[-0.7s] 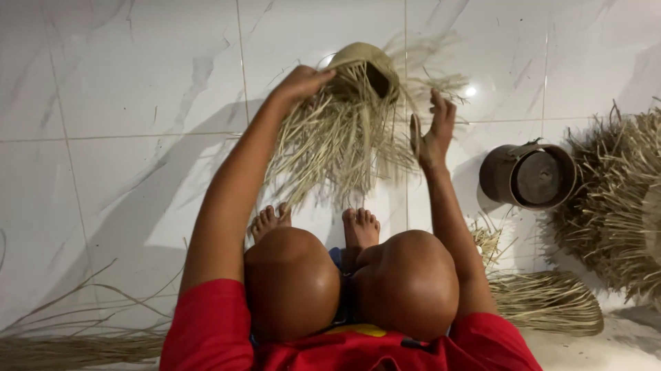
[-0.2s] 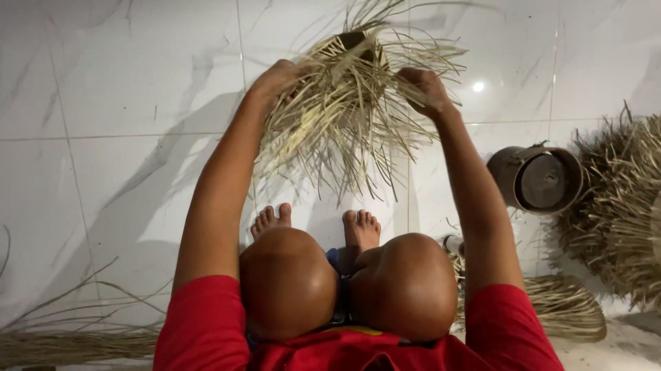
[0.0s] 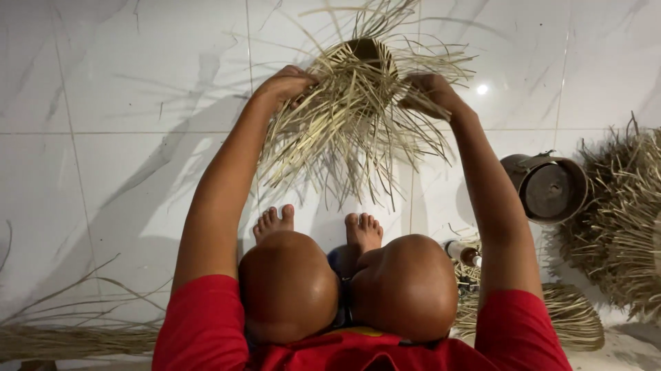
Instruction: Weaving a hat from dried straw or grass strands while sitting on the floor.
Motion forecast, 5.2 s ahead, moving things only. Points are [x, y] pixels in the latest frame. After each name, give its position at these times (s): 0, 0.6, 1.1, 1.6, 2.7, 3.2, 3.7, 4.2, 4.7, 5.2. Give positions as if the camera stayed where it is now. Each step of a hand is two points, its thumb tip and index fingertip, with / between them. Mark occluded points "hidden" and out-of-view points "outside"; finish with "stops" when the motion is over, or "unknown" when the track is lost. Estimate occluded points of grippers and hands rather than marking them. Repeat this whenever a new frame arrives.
partly woven straw hat: [357, 76] [351, 84] [336, 97] [343, 110] [345, 104] [341, 108] [336, 111] [348, 114] [361, 118] [350, 109]
left hand: [316, 80]/[316, 81] [308, 101]/[301, 100] [301, 104]/[304, 98] [305, 107]/[305, 106] [305, 139]/[291, 81] [316, 103]/[316, 90] [291, 133]/[282, 105] [238, 138]/[175, 10] [371, 109]/[365, 75] [351, 84]/[348, 84]
right hand: [399, 102]/[400, 87] [368, 93]/[371, 18] [351, 121]/[320, 75] [316, 122]/[290, 104] [334, 89]/[324, 80] [338, 117]/[312, 86] [327, 82]/[322, 87] [336, 80]/[336, 83] [331, 96]/[325, 70] [386, 131]/[384, 82]

